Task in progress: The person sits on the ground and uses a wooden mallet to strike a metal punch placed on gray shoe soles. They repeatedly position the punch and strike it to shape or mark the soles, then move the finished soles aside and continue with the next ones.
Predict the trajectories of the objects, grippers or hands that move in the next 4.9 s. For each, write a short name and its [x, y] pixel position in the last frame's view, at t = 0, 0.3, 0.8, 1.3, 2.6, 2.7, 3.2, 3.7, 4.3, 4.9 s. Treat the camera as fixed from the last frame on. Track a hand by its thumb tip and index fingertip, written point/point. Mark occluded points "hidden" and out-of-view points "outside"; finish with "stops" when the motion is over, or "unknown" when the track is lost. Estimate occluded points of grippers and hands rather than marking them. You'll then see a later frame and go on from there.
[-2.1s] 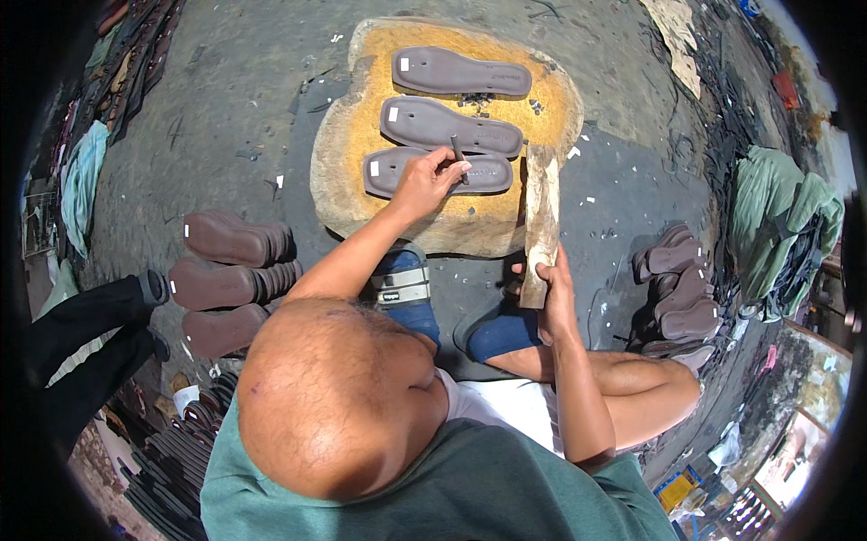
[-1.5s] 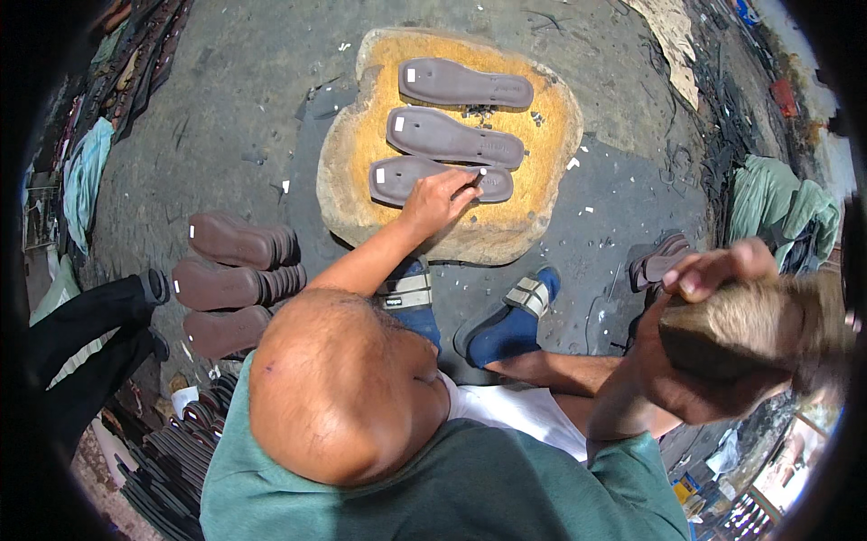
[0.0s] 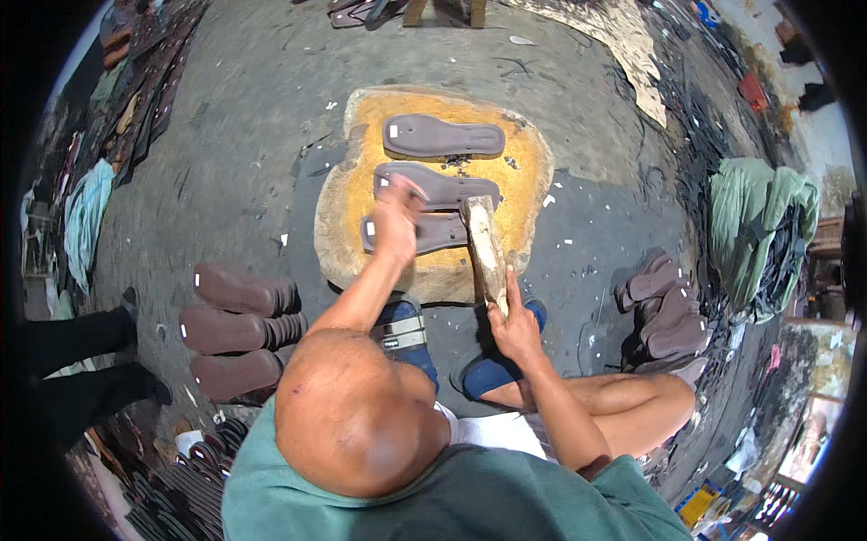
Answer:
wooden mallet: [485, 254] [580, 249] [591, 303] stops
metal punch: [405, 188] [424, 283] [447, 306] [448, 309] [428, 312] [433, 313] hidden hidden [435, 265] [452, 238]
gray shoe sole: [425, 233] [425, 233] [419, 225] [432, 110] [667, 246] [670, 237] [626, 212] stops
gray shoe sole: [438, 188] [438, 188] [438, 188] [427, 133] hidden hidden hidden hidden hidden hidden
gray shoe sole: [443, 138] [443, 138] [443, 138] [423, 142] hidden hidden hidden hidden hidden hidden
gray shoe sole: [237, 289] [237, 289] [237, 289] [237, 289] [237, 289] [237, 289] [237, 289] [223, 275] [419, 214] [423, 179]
gray shoe sole: hidden hidden hidden hidden hidden hidden hidden hidden [417, 229] [418, 198]
gray shoe sole: hidden hidden hidden hidden hidden hidden hidden hidden [416, 240] [438, 226]
left hand: [402, 185]/[413, 186] [433, 284]/[437, 288] [453, 316]/[444, 310] [450, 316]/[440, 312] [439, 317]/[430, 315] [443, 317]/[435, 314] [459, 317]/[455, 306] [455, 319]/[453, 311] [438, 277]/[444, 282] [450, 236]/[458, 249]
right hand: [493, 308]/[515, 268] [557, 283]/[590, 265] [453, 250]/[433, 212] [470, 152]/[441, 119] [639, 253]/[673, 258] [642, 247]/[677, 251] [303, 263]/[314, 228] [256, 295]/[263, 253] [449, 249]/[441, 196] [447, 211]/[431, 170]

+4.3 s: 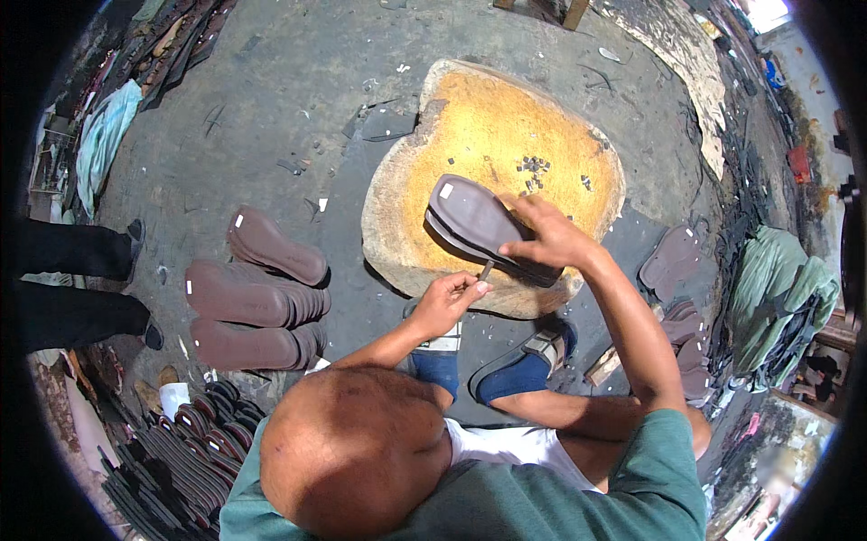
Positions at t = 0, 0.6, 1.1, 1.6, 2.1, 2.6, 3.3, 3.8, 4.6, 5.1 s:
wooden mallet: [612, 357] [612, 357] [612, 357] [628, 334] [599, 274] [580, 275] [732, 407] [520, 251] [682, 180] [538, 204]
metal punch: [484, 273] [505, 249] [501, 262] [449, 209] [455, 198] [467, 215] [475, 219] [424, 187] [458, 162] [442, 151]
gray shoe sole: [488, 220] [491, 183] [504, 143] stops
gray shoe sole: [480, 235] [481, 200] [497, 187] stops
gray shoe sole: [477, 248] [502, 238] stops
left hand: [485, 288]/[488, 293] [506, 247]/[509, 260] [505, 247]/[510, 263] [454, 212]/[454, 204] [463, 210]/[459, 210] [470, 226]/[462, 214] [477, 230]/[471, 217] [443, 185]/[443, 186] [465, 170]/[458, 163] [447, 152]/[446, 155]
right hand: [504, 261]/[505, 201] [508, 219]/[502, 171] [538, 177]/[544, 150] [612, 328]/[618, 336] [541, 332]/[557, 297] [559, 314]/[550, 286] [601, 322]/[623, 256] [518, 299]/[539, 261] [576, 263]/[610, 204] [528, 264]/[552, 226]

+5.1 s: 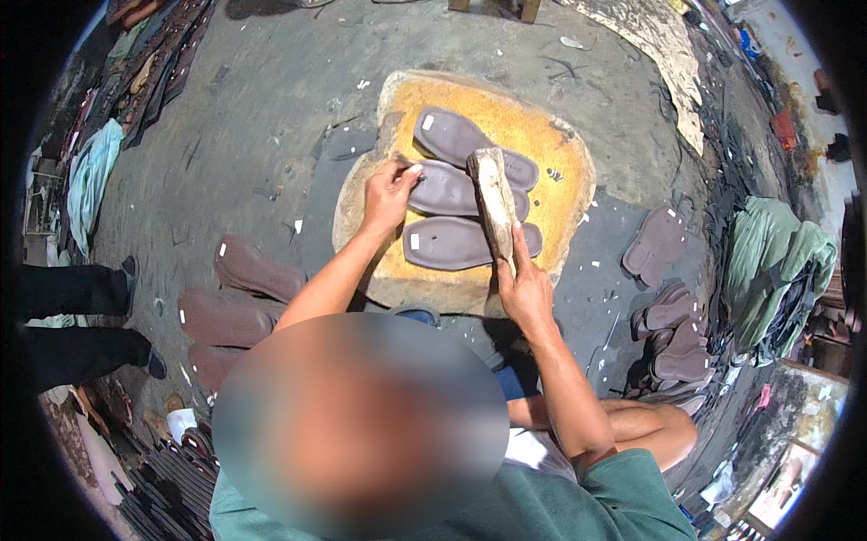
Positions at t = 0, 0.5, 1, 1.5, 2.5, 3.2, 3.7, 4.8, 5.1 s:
wooden mallet: [494, 210] [543, 195] [544, 180] [530, 116] [557, 206] [617, 172] [648, 191] [609, 186] [739, 253]
metal punch: [409, 165] [431, 118] [433, 114] [441, 121] [413, 92] [505, 133] [520, 155] [510, 149] [521, 158]
left hand: [413, 165]/[414, 169] [438, 118]/[440, 120] [442, 117]/[440, 119] [451, 130]/[447, 123] [424, 93]/[425, 98] [513, 143]/[500, 142] [517, 161]/[514, 149] [517, 159]/[509, 154] [523, 168]/[517, 157]
right hand: [502, 267]/[524, 228] [535, 261]/[562, 228] [538, 250]/[564, 217] [545, 224]/[573, 179] [545, 265]/[568, 234] [580, 244]/[607, 215] [561, 217]/[582, 185] [578, 244]/[599, 216] [610, 279]/[639, 204]

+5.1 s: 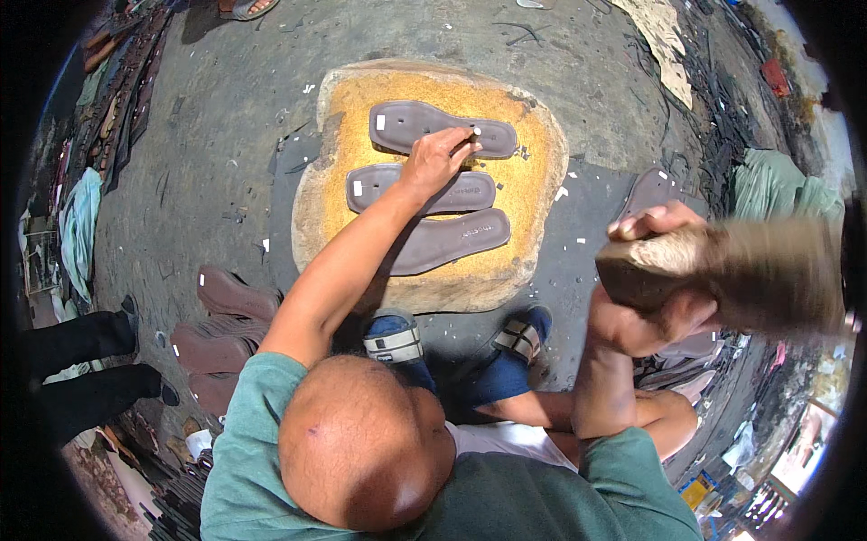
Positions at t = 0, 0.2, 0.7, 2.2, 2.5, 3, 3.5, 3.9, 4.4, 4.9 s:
wooden mallet: [725, 273] [484, 158] [525, 186] [491, 222] [520, 212] [716, 379] [484, 226] [532, 217] [719, 233] [491, 238]
metal punch: [474, 137] [462, 143] [431, 160] [423, 156] [442, 182] [459, 196] [401, 156] [450, 196] [457, 205] hidden
left hand: [478, 147]/[469, 136] [462, 154]/[456, 144] [440, 161]/[438, 164] [430, 160]/[433, 163] [448, 196]/[439, 192] [457, 206]/[454, 192] [408, 157]/[415, 165] [460, 205]/[452, 208] [465, 219]/[456, 211] [456, 214]/[446, 208]
right hand: [572, 274]/[600, 178] [501, 223]/[520, 182] [530, 242]/[552, 205] [502, 279]/[522, 238] [520, 274]/[546, 236] [548, 325]/[594, 268] [497, 283]/[516, 243] [531, 271]/[556, 232] [648, 329]/[695, 236] [500, 295]/[526, 254]

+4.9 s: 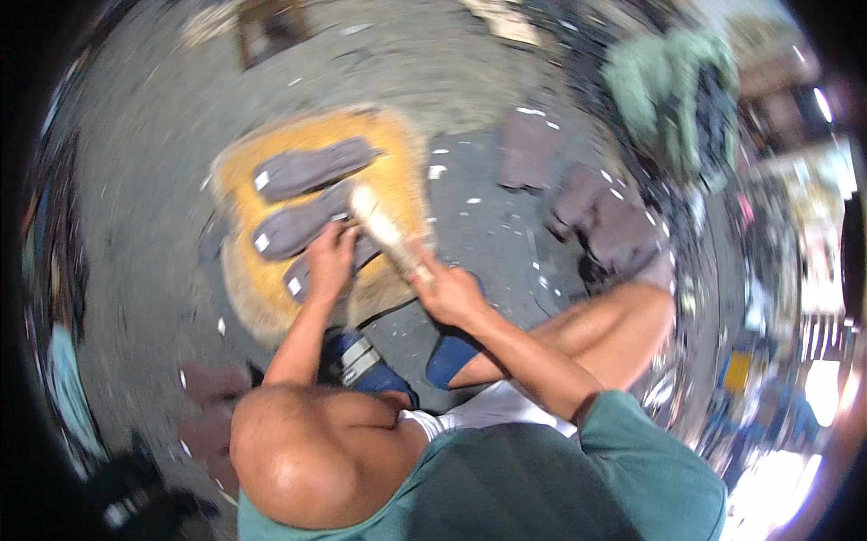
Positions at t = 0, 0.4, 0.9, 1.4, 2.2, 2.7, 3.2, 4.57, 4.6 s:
wooden mallet: [386, 234] [394, 234] [396, 228] [438, 215] [508, 125] [378, 253] [424, 235] [457, 203] [457, 203]
metal punch: hidden hidden hidden [351, 234] [358, 234] [339, 246] [319, 260] [369, 338] [373, 340]
gray shoe sole: [329, 268] [329, 268] [329, 268] [329, 268] [329, 268] [329, 268] [329, 268] [460, 94] [496, 101]
left hand: [356, 231]/[348, 230] [354, 255]/[354, 262] [345, 268]/[347, 272] [362, 240]/[358, 246] [372, 242]/[363, 244] [383, 253]/[375, 244] [323, 253]/[331, 258] [377, 344]/[373, 345] [377, 343]/[374, 344]
right hand: [417, 277]/[422, 234] [406, 285]/[412, 239] [410, 279]/[420, 237] [450, 253]/[463, 216] [495, 207]/[550, 105] [424, 289]/[431, 246] [447, 274]/[459, 237] [431, 145]/[461, 107] [460, 140]/[495, 110]

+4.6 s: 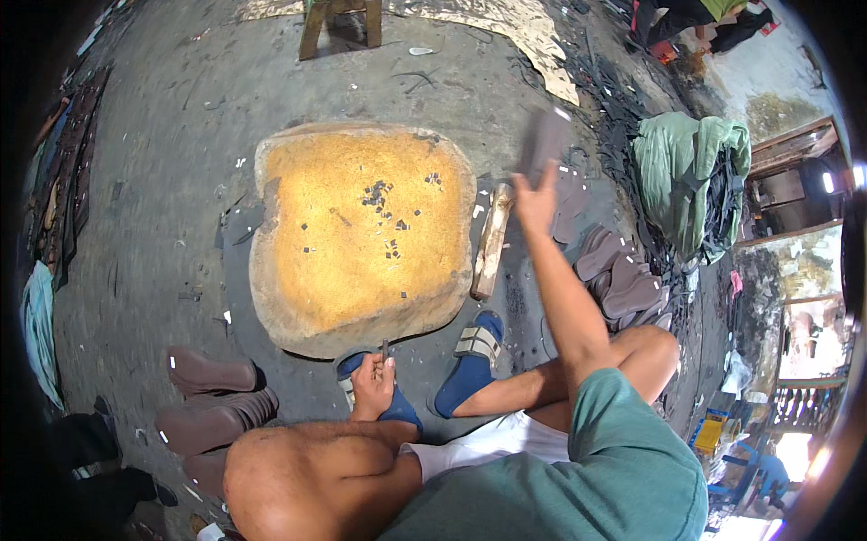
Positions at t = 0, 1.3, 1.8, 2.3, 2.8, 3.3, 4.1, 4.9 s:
metal punch: [385, 356] [249, 198] [414, 274] [302, 373] [310, 367] [316, 363] [297, 338] [307, 307]
gray shoe sole: [545, 149] [545, 194] [545, 194] [545, 194] hidden hidden hidden hidden
stack of gray shoe soles: [211, 372] [211, 372] [211, 372] [211, 372] [211, 372] [207, 365] [339, 232] [528, 241]
left hand: [389, 359]/[384, 360] [248, 209]/[253, 230] [405, 294]/[381, 295] [308, 375]/[314, 380] [310, 323]/[308, 325] [319, 373]/[326, 372] [306, 344]/[314, 343] [313, 317]/[318, 319]
right hand: [501, 178]/[538, 156] [599, 361]/[598, 354] [520, 331]/[525, 318] [453, 246]/[468, 220] [451, 177]/[447, 152] [218, 374]/[230, 337] [386, 250]/[352, 194] [496, 265]/[480, 262]

